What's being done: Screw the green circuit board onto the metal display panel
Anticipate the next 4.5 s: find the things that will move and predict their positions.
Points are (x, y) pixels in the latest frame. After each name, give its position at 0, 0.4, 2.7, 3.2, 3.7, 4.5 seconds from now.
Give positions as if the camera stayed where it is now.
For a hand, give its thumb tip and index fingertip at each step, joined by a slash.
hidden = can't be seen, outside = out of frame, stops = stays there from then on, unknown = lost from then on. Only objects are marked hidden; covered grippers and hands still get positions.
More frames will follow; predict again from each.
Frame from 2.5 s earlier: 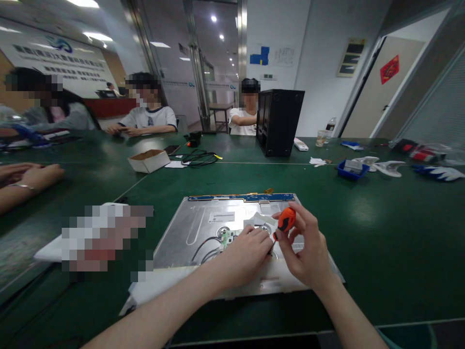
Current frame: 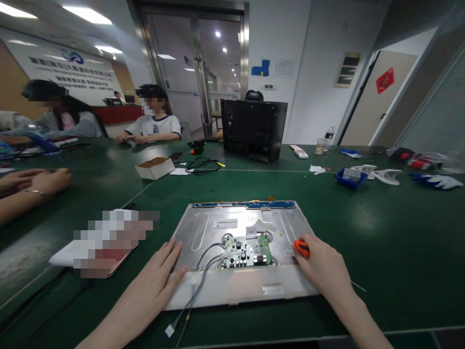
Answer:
orange and black screwdriver: (303, 249) (316, 238) hidden (355, 217) (387, 235) (357, 230)
metal display panel: (245, 249) (278, 248) (363, 230) (362, 229) (370, 229) (375, 230)
left hand: (181, 270)/(182, 246) (227, 273)/(220, 243) (350, 254)/(317, 225) (352, 250)/(321, 224) (355, 257)/(329, 230) (348, 250)/(336, 235)
right hand: (299, 249)/(298, 249) (307, 235)/(311, 245) unknown

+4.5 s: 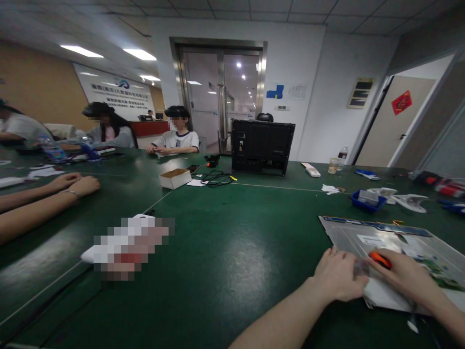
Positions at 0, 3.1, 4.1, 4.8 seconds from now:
orange and black screwdriver: (381, 260) hidden (304, 306) (289, 265)
metal display panel: (403, 261) (271, 266) (244, 267) (242, 262)
left hand: (371, 281)/(357, 262) (237, 236)/(241, 237) (210, 240)/(220, 235) (205, 268)/(212, 270)

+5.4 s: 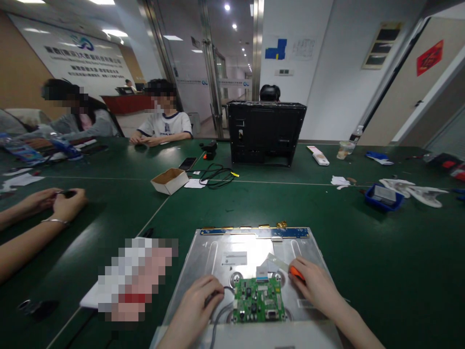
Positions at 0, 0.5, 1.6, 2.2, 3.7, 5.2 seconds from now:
orange and black screwdriver: (297, 273) (304, 271) (275, 259) (248, 257) (291, 276) (305, 297)
green circuit board: (258, 300) (258, 300) (258, 300) (258, 300) (257, 271) (260, 299)
left hand: (220, 292)/(223, 302) (220, 273)/(224, 279) (224, 269)/(230, 267) (228, 294)/(235, 286) (231, 275)/(239, 282) (229, 316)/(240, 277)
right hand: (295, 275)/(289, 278) (300, 272)/(297, 278) (275, 264)/(268, 263) (245, 265)/(243, 258) (284, 276)/(280, 280) (293, 309)/(286, 275)

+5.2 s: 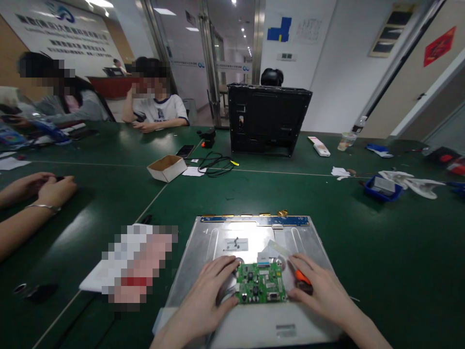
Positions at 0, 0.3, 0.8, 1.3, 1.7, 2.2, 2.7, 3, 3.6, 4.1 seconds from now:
orange and black screwdriver: (303, 280) (306, 279) (306, 273) (303, 237) (297, 240) (297, 240) (299, 242) (299, 242) (297, 241) (297, 236)
left hand: (230, 298)/(240, 262) (227, 295)/(236, 262) (232, 291)/(238, 259) (243, 282)/(247, 257) (243, 239)/(242, 233) (240, 236)/(236, 236) (246, 239)/(243, 238) (241, 237)/(242, 238) stops
right hand: (291, 291)/(285, 260) (297, 279)/(293, 256) (298, 271)/(289, 255) (298, 218)/(286, 228) (298, 221)/(285, 235) (297, 224)/(285, 236) (300, 223)/(285, 236) (301, 222)/(284, 233) (298, 221)/(284, 236) (299, 215)/(285, 229)

